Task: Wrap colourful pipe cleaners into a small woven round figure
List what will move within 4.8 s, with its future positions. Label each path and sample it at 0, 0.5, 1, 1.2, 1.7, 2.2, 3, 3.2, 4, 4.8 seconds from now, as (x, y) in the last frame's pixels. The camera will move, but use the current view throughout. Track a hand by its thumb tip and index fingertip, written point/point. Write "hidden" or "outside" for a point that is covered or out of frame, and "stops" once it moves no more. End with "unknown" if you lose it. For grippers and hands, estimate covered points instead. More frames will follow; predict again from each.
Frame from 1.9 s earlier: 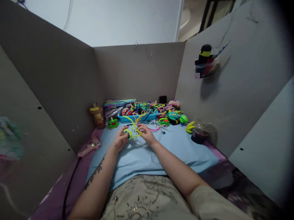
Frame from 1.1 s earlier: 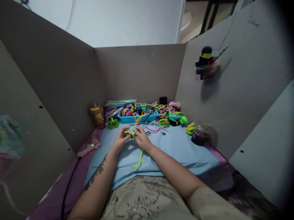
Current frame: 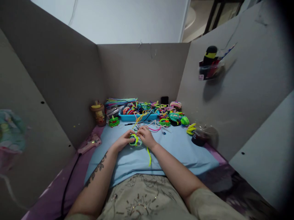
round woven pipe cleaner figure with neon yellow strand: (135, 140) (135, 133) (134, 132) (134, 133) (134, 132) (135, 132) (136, 133) (136, 133) (132, 135) (131, 132)
left hand: (136, 140)/(135, 134) (133, 133)/(131, 129) (134, 132)/(133, 129) (135, 134)/(133, 131) (136, 136)/(133, 133) (135, 135)/(135, 130) (135, 136)/(136, 136) (135, 136)/(135, 136) (136, 138)/(136, 129) (133, 134)/(132, 128)

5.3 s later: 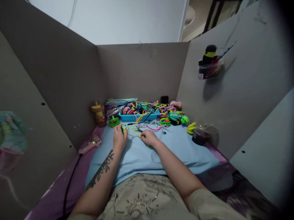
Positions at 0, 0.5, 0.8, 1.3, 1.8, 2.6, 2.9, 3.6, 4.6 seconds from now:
round woven pipe cleaner figure with neon yellow strand: (123, 130) (132, 133) (132, 133) (135, 135) (134, 133) (135, 132) (134, 131) (123, 130) (132, 134)
left hand: (126, 129)/(123, 124) (134, 136)/(133, 128) (134, 136)/(134, 128) (137, 138)/(138, 130) (137, 136)/(137, 129) (135, 135)/(134, 129) (134, 134)/(133, 128) (127, 129)/(123, 125) (134, 135)/(133, 129)
right hand: (142, 138)/(141, 139) (145, 128)/(143, 127) (145, 131)/(142, 129) (138, 133)/(139, 134) (137, 132)/(138, 134) (140, 137)/(136, 131) (141, 136)/(137, 128) (139, 142)/(136, 144) (138, 134)/(136, 135)

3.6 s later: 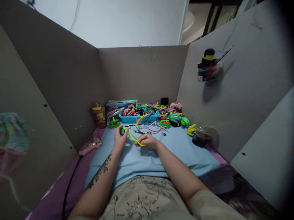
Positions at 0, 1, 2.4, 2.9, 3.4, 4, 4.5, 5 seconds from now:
round woven pipe cleaner figure with neon yellow strand: (123, 131) (132, 136) (130, 134) (134, 138) (133, 138) (137, 137) (136, 128) hidden
left hand: (127, 130)/(124, 126) (134, 136)/(133, 130) (132, 133)/(130, 129) (136, 137)/(134, 131) (136, 138)/(135, 131) (136, 138)/(142, 133) (136, 130)/(139, 124) unknown
right hand: (139, 143)/(136, 145) (138, 135)/(136, 136) (136, 137)/(135, 136) (138, 133)/(137, 133) (136, 136)/(138, 137) (138, 137)/(138, 137) (146, 123)/(145, 124) (173, 125)/(171, 123)

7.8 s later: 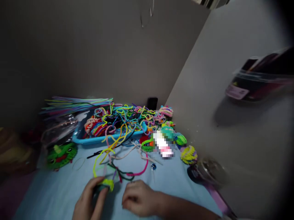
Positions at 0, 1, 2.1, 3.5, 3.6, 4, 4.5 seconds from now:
round woven pipe cleaner figure with neon yellow strand: hidden (95, 164) (95, 164) (101, 165) (101, 165) (104, 166) (105, 164)
right hand: (123, 204)/(122, 207) (102, 162)/(103, 164) (104, 163)/(106, 163) (106, 158)/(109, 163) stops

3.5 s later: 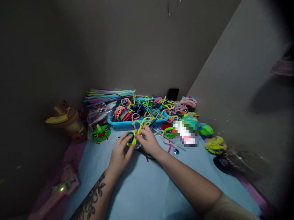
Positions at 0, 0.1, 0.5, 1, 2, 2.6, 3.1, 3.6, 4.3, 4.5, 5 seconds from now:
round woven pipe cleaner figure with neon yellow strand: (132, 140) (132, 140) (134, 141) (135, 140) (130, 139) (130, 139) (125, 138) (125, 138) (126, 133) (125, 138) (127, 139)
smartphone with pink and white display: (186, 134) (186, 134) (186, 134) (186, 134) (186, 134) (182, 126) (177, 124) stops
left hand: (133, 145)/(133, 135) (134, 146)/(134, 136) (134, 147)/(136, 135) (133, 147)/(137, 136) (133, 141)/(129, 133) (133, 142)/(129, 133) (129, 140)/(124, 131) (128, 143)/(125, 132) (129, 142)/(119, 130) (121, 136)/(119, 129) (123, 136)/(122, 130)
right hand: (135, 135)/(138, 139) (136, 134)/(138, 139) (135, 135)/(137, 139) (135, 134)/(138, 139) (158, 142)/(159, 140) (191, 144)/(185, 140) (156, 135)/(154, 136) (131, 137)/(133, 140) (132, 134)/(136, 138) (132, 138)/(135, 141) (129, 138)/(131, 142)

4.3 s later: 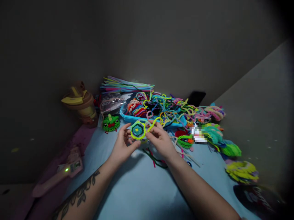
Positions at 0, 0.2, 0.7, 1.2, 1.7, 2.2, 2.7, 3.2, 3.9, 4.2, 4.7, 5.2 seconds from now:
round woven pipe cleaner figure with neon yellow strand: (138, 130) (137, 135) (138, 137) (138, 137) (137, 136) (140, 142) (143, 137) (141, 138) (138, 138) stops
left hand: (140, 140)/(131, 124) (133, 132)/(131, 124) (135, 133)/(134, 126) (137, 135)/(133, 125) (136, 132)/(131, 125) (139, 138)/(137, 127) (139, 140)/(133, 135) (141, 145)/(141, 145) (141, 143)/(138, 131) (142, 144)/(139, 138) (139, 141)/(136, 146) (138, 142)/(136, 146)
right hand: (146, 133)/(148, 138) (144, 137)/(147, 141) (142, 137)/(143, 141) (142, 138)/(146, 143) (145, 136)/(145, 136) (145, 136)/(146, 136) (147, 133)/(150, 138) (141, 139)/(141, 143) (142, 137)/(144, 141) (142, 136)/(145, 141) (144, 137)/(142, 136) (155, 128)/(152, 124)

